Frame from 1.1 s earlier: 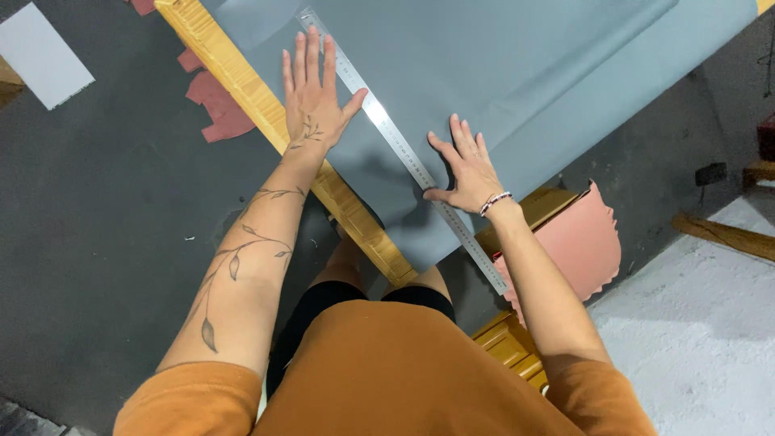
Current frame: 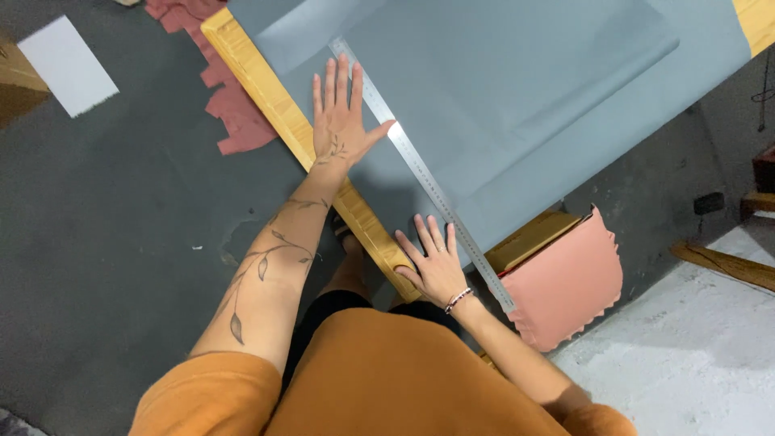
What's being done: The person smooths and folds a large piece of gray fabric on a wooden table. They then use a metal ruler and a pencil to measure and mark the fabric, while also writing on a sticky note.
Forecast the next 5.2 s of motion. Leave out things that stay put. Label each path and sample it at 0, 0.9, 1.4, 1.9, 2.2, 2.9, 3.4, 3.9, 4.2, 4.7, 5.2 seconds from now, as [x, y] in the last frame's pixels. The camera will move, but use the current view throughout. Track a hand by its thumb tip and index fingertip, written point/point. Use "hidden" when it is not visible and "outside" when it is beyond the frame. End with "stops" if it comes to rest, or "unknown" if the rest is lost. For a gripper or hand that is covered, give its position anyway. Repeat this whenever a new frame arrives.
large gray fabric sheet: [496, 97] [499, 47] [495, 33] [500, 38] [509, 56] [508, 75] [514, 77] [514, 84] [511, 89] [514, 81] [486, 63]
long metal ruler: [423, 173] [434, 180] [438, 177] [436, 178] [430, 173] [422, 163] [420, 166] [421, 168] [421, 169] [431, 182] [414, 172]
left hand: [396, 118]/[357, 63] [403, 125]/[366, 62] [403, 121]/[370, 60] [402, 124]/[365, 63] [400, 126]/[363, 64] [405, 122]/[362, 61] [405, 123]/[361, 63] [404, 123]/[364, 64] [400, 120]/[363, 65] [404, 126]/[366, 65] [395, 145]/[347, 66]
right hand: [395, 269]/[399, 230] [527, 89]/[571, 66] [592, 56]/[643, 50] [597, 54]/[648, 48] [608, 50]/[654, 48] [606, 52]/[649, 45] [443, 208]/[437, 135] stops

